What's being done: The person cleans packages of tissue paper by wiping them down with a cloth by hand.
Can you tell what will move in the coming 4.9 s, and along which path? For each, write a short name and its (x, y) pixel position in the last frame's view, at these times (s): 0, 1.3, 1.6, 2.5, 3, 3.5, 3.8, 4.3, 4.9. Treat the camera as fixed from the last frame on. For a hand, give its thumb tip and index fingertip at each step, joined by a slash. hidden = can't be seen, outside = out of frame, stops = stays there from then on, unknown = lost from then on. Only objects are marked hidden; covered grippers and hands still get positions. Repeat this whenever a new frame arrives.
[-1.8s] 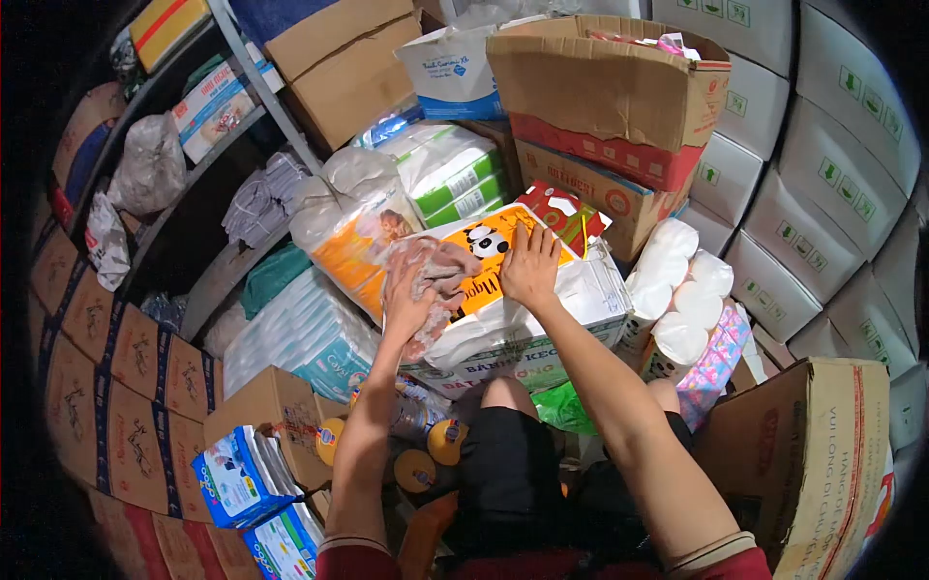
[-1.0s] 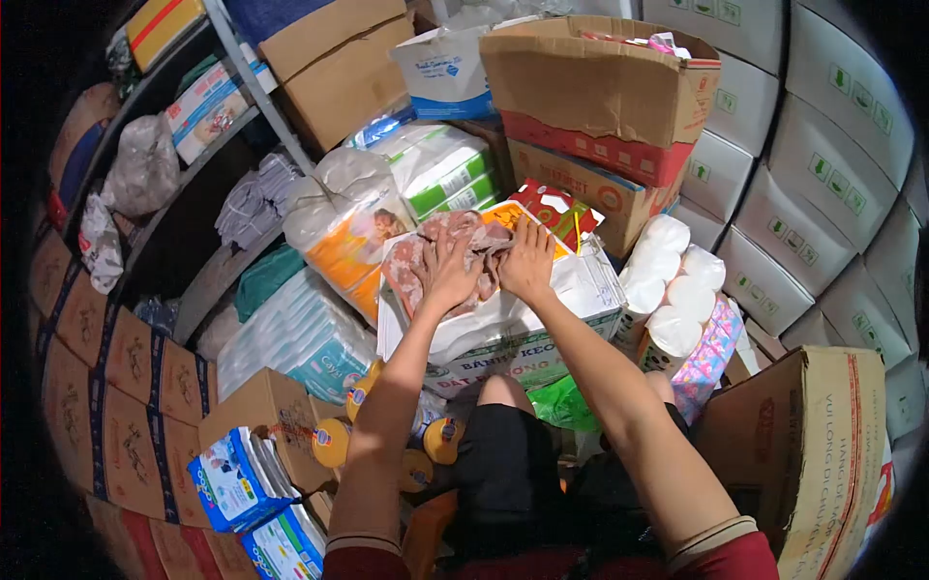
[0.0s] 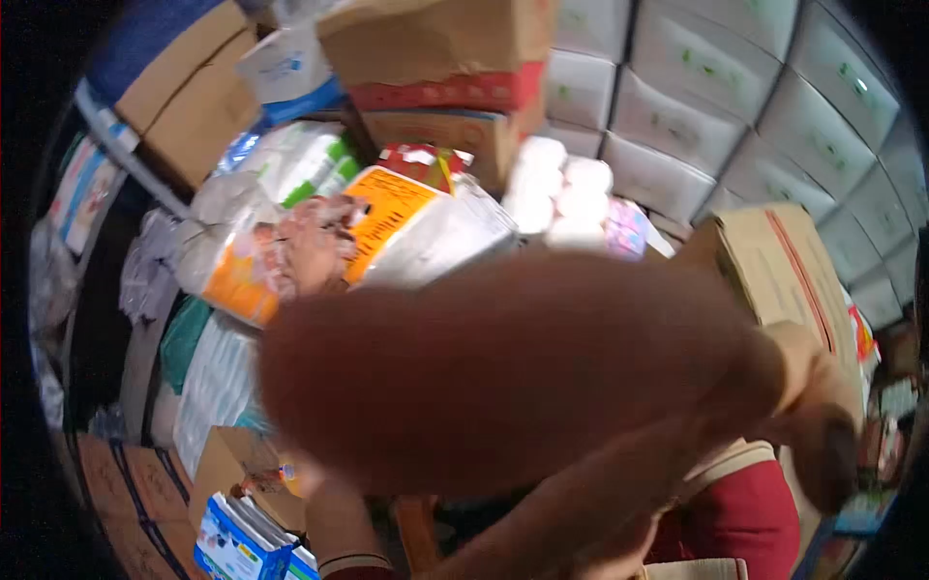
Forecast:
pink patterned cloth: (308, 239) (306, 247) (311, 244) (304, 251) (304, 246) (291, 171) (296, 179) (358, 194) (441, 173)
orange panda tissue pack: (389, 229) (389, 229) (389, 229) (389, 229) (389, 229) (389, 229) (389, 229) (363, 255) (370, 242)
left hand: (340, 234)/(319, 213) (329, 237)/(310, 217) (328, 238)/(309, 218) (330, 237)/(309, 220) (330, 238)/(310, 221) (250, 166)/(280, 152) (300, 214)/(295, 212) (316, 239)/(305, 235) (314, 236)/(304, 232)

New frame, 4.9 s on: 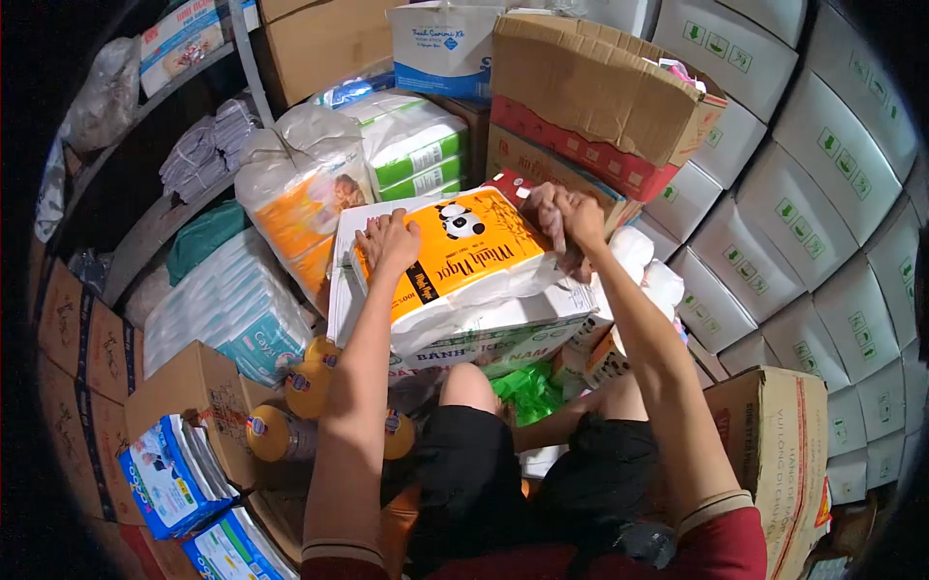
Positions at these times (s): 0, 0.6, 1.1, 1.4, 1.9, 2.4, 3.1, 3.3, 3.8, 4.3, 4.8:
pink patterned cloth: (556, 228) (466, 229) (526, 223) (461, 232) (423, 240) (459, 216) (542, 240) (564, 218) (466, 228) (562, 241) (418, 257)
orange panda tissue pack: (462, 258) (452, 276) (454, 265) (448, 275) (458, 262) (451, 264) (459, 263) (464, 259) (446, 269) (450, 263) (442, 279)
left hand: (411, 225)/(399, 213) (412, 237)/(394, 222) (400, 224)/(399, 215) (368, 202)/(373, 209) (343, 211)/(363, 208) (374, 207)/(376, 210) (380, 214)/(383, 213) (381, 213)/(382, 212) (376, 212)/(382, 213) (378, 212)/(379, 213) (377, 181)/(350, 165)
right hand: (559, 194)/(565, 203) (447, 232)/(461, 206) (536, 213)/(551, 204) (444, 214)/(460, 181) (387, 253)/(388, 225) (436, 207)/(451, 182) (552, 227)/(570, 215) (570, 180)/(585, 167) (443, 225)/(472, 189) (565, 216)/(582, 212) (426, 190)/(450, 157)

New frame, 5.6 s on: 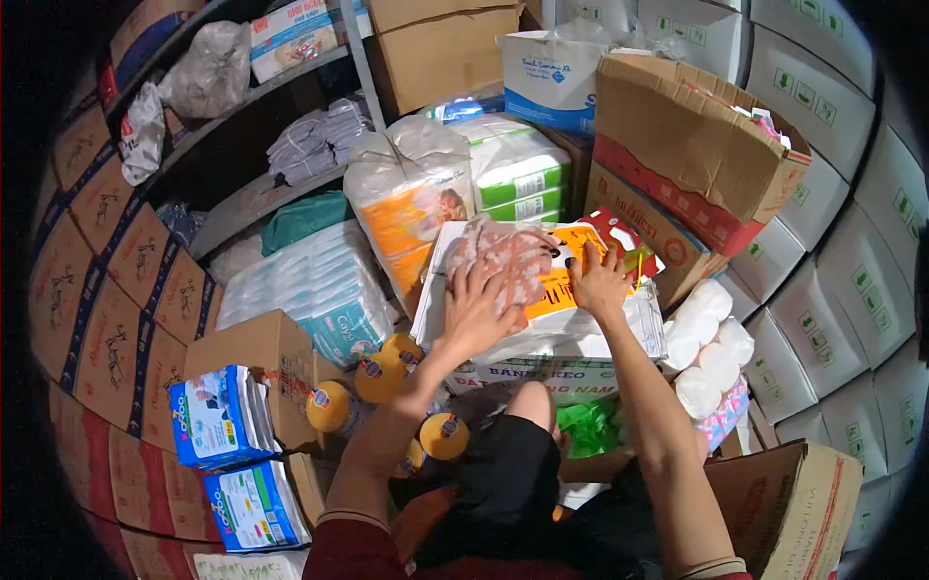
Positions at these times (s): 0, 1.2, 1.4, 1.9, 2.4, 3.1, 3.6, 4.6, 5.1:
pink patterned cloth: (498, 264) (440, 283) (432, 265) (502, 262) (457, 246) (470, 186) (638, 249) (575, 245) (600, 237)
left hand: (515, 310)/(502, 273) (456, 250)/(447, 249) (443, 235)/(437, 224) (553, 268)/(552, 239) (481, 225)/(476, 222) (444, 150)/(446, 145) (539, 176)/(539, 166) (518, 268)/(498, 243) unknown
right hand: (575, 262)/(595, 244) (577, 263)/(595, 245) (579, 263)/(597, 246) (578, 264)/(597, 245) (579, 265)/(597, 245) (593, 218)/(604, 213) (685, 196)/(673, 194) (547, 247)/(562, 223) (605, 234)/(616, 240)

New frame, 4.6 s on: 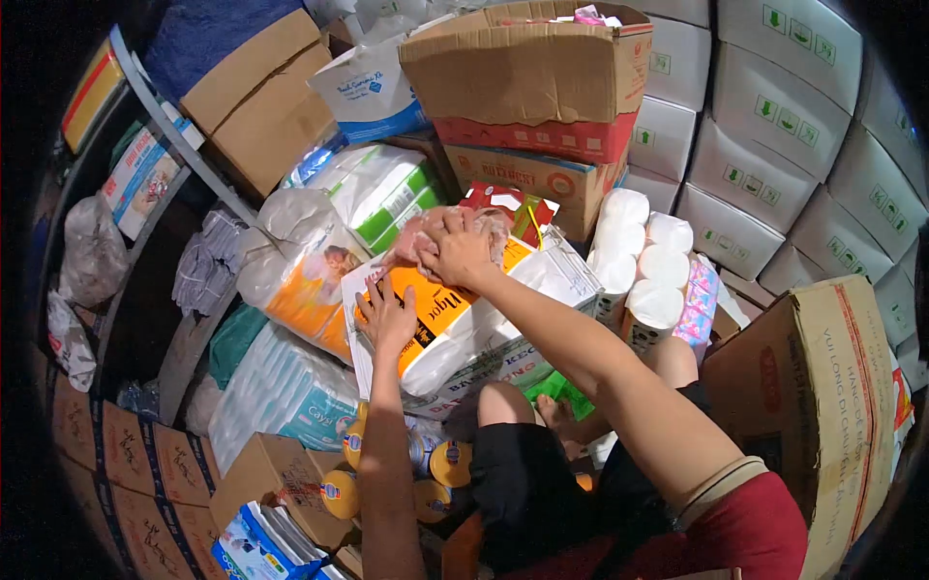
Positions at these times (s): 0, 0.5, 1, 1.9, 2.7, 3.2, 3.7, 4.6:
pink patterned cloth: (450, 239) (474, 217) (479, 206) (467, 235) (425, 252) (399, 301) (381, 312) (344, 352)
right hand: (425, 257)/(428, 227) (474, 212)/(492, 210) (481, 198)/(497, 188) (437, 230)/(447, 213) (414, 241)/(419, 204) (465, 243)/(472, 230) (463, 246)/(468, 230) (464, 253)/(468, 232)

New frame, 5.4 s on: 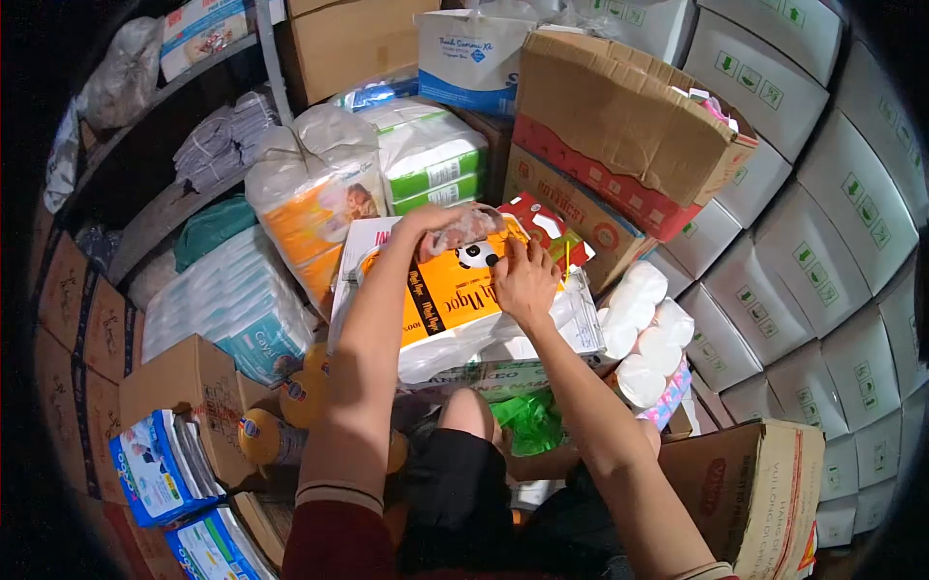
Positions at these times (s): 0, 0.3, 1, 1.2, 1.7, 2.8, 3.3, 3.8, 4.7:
pink patterned cloth: (462, 229) (419, 239) (396, 214) (485, 205) (453, 252) (515, 218) (567, 282) (651, 288) (670, 324)
orange panda tissue pack: (462, 293) (453, 291) (450, 318) (450, 318) (466, 297) (462, 293) (458, 288) (466, 297) (477, 289)
left hand: (461, 210)/(447, 225) (424, 214)/(409, 228) (378, 158)/(382, 161) (423, 138)/(440, 162) (415, 255)/(396, 246) (416, 239)/(404, 240) (409, 229)/(399, 227) (483, 382)/(490, 355) (435, 211)/(430, 217)
right hand: (505, 261)/(516, 240) (504, 260)/(517, 240) (487, 202)/(490, 191) (508, 174)/(489, 152) (433, 252)/(443, 232) (543, 223)/(545, 220) (594, 282)/(593, 284) (695, 283)/(667, 278) (707, 322)/(686, 314)

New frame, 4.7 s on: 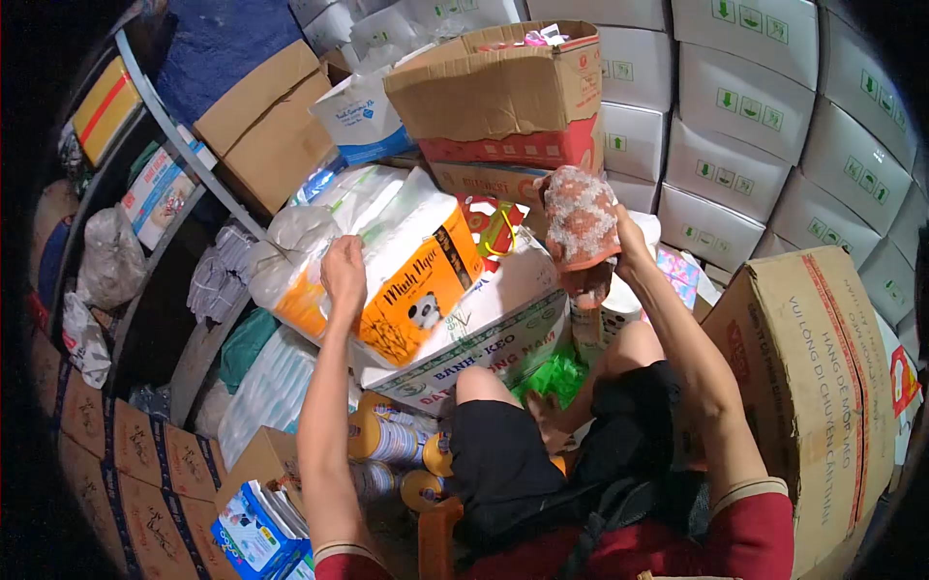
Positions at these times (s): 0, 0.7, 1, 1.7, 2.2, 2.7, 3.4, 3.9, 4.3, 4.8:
pink patterned cloth: (581, 225) (393, 217) (413, 246) (438, 208) (373, 166) (395, 245) (422, 184) (380, 269) (355, 311) (308, 346)
orange panda tissue pack: (409, 275) (402, 302) (403, 301) (404, 289) (412, 291) (404, 302) (403, 287) (395, 308) (406, 301) (410, 277)
left hand: (355, 241)/(358, 246) (344, 255)/(340, 252) (365, 259)/(362, 249) (367, 259)/(368, 266) (364, 260)/(367, 265) (360, 271)/(365, 274) (360, 267)/(350, 253) (298, 282)/(295, 274) (306, 308)/(332, 294) (312, 303)/(321, 294)
right hand: (611, 204)/(593, 209) (395, 201)/(409, 177) (379, 259)/(378, 233) (428, 193)/(433, 170) (344, 125)/(352, 111) (381, 243)/(375, 222) (415, 168)/(415, 145) (367, 263)/(372, 234) (343, 295)/(333, 271) (312, 320)/(294, 292)

